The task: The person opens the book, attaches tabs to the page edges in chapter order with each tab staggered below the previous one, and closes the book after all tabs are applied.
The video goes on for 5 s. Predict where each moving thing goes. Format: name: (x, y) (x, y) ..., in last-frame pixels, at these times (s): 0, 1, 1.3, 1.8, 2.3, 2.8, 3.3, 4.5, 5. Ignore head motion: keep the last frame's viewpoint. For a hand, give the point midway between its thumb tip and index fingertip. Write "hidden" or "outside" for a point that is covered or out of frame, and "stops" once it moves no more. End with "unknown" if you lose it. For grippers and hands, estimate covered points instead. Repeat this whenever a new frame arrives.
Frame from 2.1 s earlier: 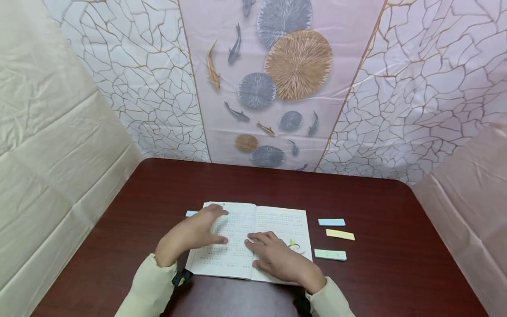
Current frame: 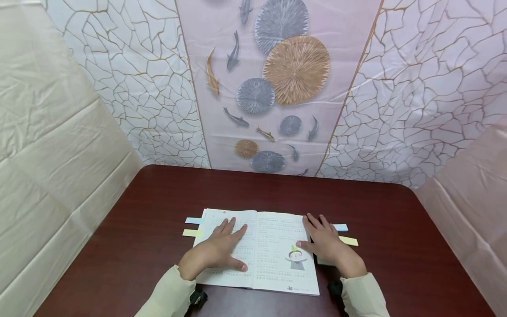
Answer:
right hand: (304, 229) (303, 232) (304, 228) (301, 226) (311, 200) (261, 233) (250, 247) (252, 259) (253, 260)

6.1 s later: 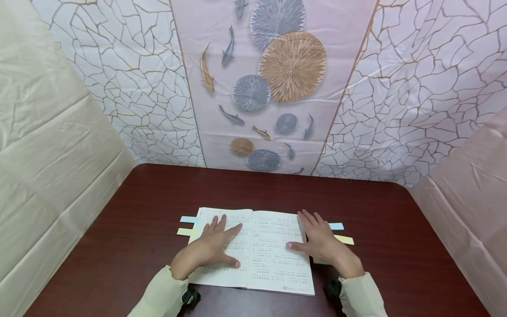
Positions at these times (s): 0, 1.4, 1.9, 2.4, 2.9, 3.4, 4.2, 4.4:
left hand: (246, 243) (246, 242) (248, 245) (243, 206) (221, 217) (205, 231) (234, 237) (240, 241)
right hand: (297, 228) (295, 222) (300, 200) (255, 226) (243, 247) (242, 257) stops

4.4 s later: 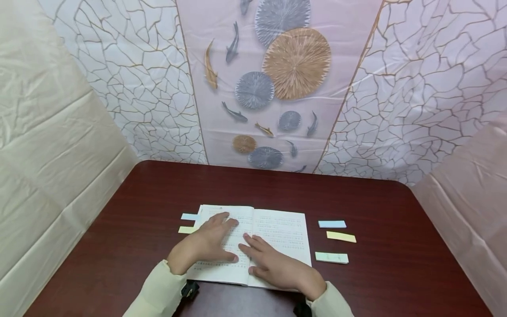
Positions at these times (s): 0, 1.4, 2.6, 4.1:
left hand: (243, 238) (245, 242) (245, 243) (226, 205)
right hand: (248, 255) (297, 231) (296, 231) (248, 247)

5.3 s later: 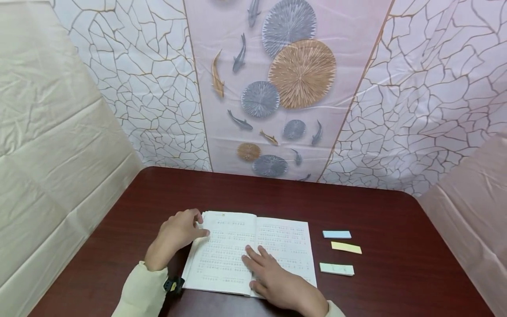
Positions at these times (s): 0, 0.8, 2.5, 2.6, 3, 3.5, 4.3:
green sticky tab pad: (337, 269) (337, 269) (337, 269) (337, 269) (331, 266) (330, 261) (267, 264)
left hand: (212, 231) (252, 248) (254, 250) (253, 249) (253, 249) (253, 249) (260, 260)
right hand: (249, 269) (251, 269) (329, 263) (335, 264) (336, 264) (336, 261) (275, 267)

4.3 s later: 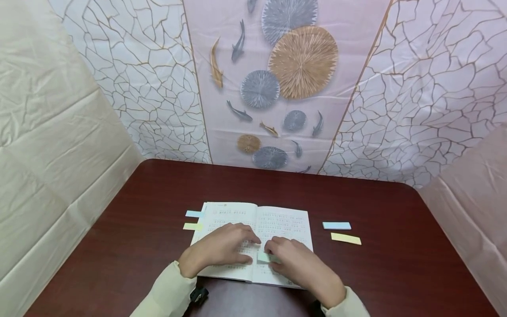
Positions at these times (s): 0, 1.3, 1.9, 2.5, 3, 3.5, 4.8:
single green sticky tab: hidden hidden hidden hidden (295, 244) (318, 252) (316, 253)
right hand: (275, 259) (271, 255) (272, 258) (273, 257) (302, 247) (320, 252) (317, 254)

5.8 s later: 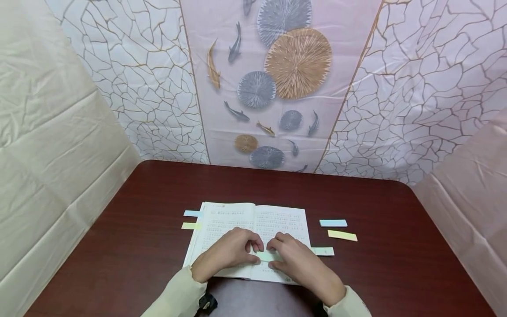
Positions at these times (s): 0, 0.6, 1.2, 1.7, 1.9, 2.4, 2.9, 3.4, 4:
green sticky tab pad: (268, 256) (268, 259) (338, 252) (353, 263) stops
left hand: (266, 256) (265, 248) (264, 248) (265, 247) (264, 247) (264, 247) (263, 247) (230, 229) (197, 242)
right hand: (274, 256) (276, 259) (336, 252) (352, 261) (344, 250) (294, 244) stops

